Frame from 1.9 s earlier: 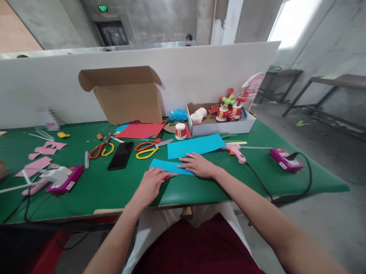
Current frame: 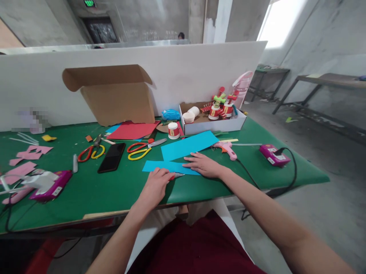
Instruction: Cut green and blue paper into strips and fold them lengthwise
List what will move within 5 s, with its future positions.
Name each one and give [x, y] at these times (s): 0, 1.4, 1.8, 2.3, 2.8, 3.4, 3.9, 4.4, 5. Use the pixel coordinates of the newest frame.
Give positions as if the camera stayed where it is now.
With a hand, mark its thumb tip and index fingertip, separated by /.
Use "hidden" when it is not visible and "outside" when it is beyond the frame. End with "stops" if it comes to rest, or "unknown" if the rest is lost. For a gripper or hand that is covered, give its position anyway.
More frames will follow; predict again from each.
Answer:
red utility knife: [173, 177] [182, 180] [184, 179] [188, 179] [190, 179] [193, 180] [202, 194] [152, 138] [149, 144]
left hand: [166, 180]/[175, 176] [176, 182]/[185, 179] [178, 182]/[187, 181] [181, 182]/[190, 179] [183, 181]/[192, 179] [186, 183]/[195, 181] [191, 194]/[203, 194] [148, 140]/[152, 139] [166, 161]/[168, 159]
right hand: [191, 168]/[182, 166] [194, 166]/[185, 164] [194, 166]/[185, 165] [196, 166]/[188, 167] [196, 166]/[189, 167] [195, 167]/[188, 167] [195, 166]/[189, 166] [169, 159]/[166, 160] [175, 143]/[172, 144]

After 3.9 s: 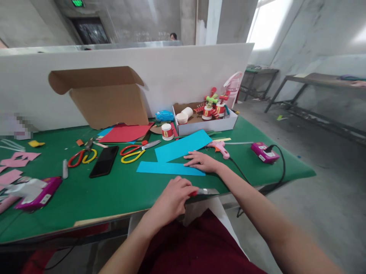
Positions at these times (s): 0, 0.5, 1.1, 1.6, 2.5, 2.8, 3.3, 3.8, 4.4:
wide blue paper sheet: [184, 145] [184, 145] [183, 144] [184, 143] [180, 141] [196, 137] [211, 134] [209, 138] [209, 138]
red utility knife: [196, 193] [145, 138] [142, 144] stops
left hand: [185, 193]/[198, 192] [142, 141]/[146, 139] [160, 161]/[162, 159] [160, 155]/[162, 146] [156, 151]/[157, 153] [161, 151]/[165, 148] [159, 148]/[165, 148] [160, 151]/[165, 151] [161, 151]/[165, 152]
right hand: [190, 165]/[184, 166] [163, 160]/[161, 160] [169, 143]/[166, 145] [172, 161]/[168, 146] [186, 143]/[178, 144] [206, 132]/[199, 132] [195, 143]/[187, 137] [197, 135]/[195, 135] [220, 151]/[226, 152]

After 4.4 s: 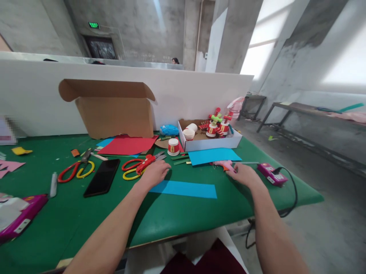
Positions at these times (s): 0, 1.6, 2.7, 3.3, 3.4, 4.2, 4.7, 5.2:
small red paper piece: hidden hidden [193, 151] [159, 147] [157, 147] [169, 163] [171, 167] [171, 158]
left hand: [166, 169]/[170, 169] [207, 162]/[208, 163] [189, 149]/[191, 151] [160, 147]/[156, 147] [158, 147]/[154, 147] [168, 160]/[167, 162] [170, 163]/[171, 164] [171, 156]/[168, 159]
right hand: [227, 171]/[233, 173] [159, 173]/[159, 168] [163, 170]/[159, 166] [164, 166]/[166, 170] [163, 179]/[162, 183] [172, 154]/[175, 165] [171, 165]/[173, 166] [172, 157]/[174, 159]

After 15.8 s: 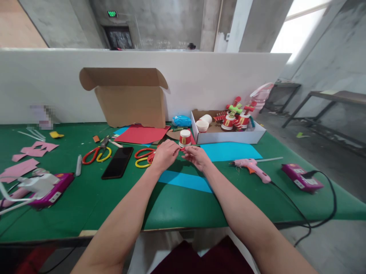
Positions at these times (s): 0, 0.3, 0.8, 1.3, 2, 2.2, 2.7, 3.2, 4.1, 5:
narrow blue paper strip: [185, 180] [185, 180] [185, 180] [185, 180] [185, 180] [185, 180] [185, 180] [183, 179] [178, 165] [187, 159]
small red paper piece: [184, 150] [183, 150] [183, 149] [182, 149] [259, 131] [258, 136] [274, 149] stops
left hand: [179, 148]/[181, 150] [179, 148]/[180, 151] [180, 150]/[180, 151] [182, 149]/[179, 150] [176, 143]/[175, 144] [176, 143]/[175, 144] [172, 145]/[172, 145] [175, 180]/[178, 173] [170, 159]/[170, 158] [164, 141]/[168, 143]
right hand: [183, 147]/[185, 149] [183, 149]/[185, 150] [183, 150]/[185, 151] [183, 149]/[185, 150] [254, 133]/[257, 132] [259, 137]/[264, 133] [179, 153]/[181, 157] [187, 150]/[188, 155] [178, 168]/[176, 160] [175, 162]/[175, 154]

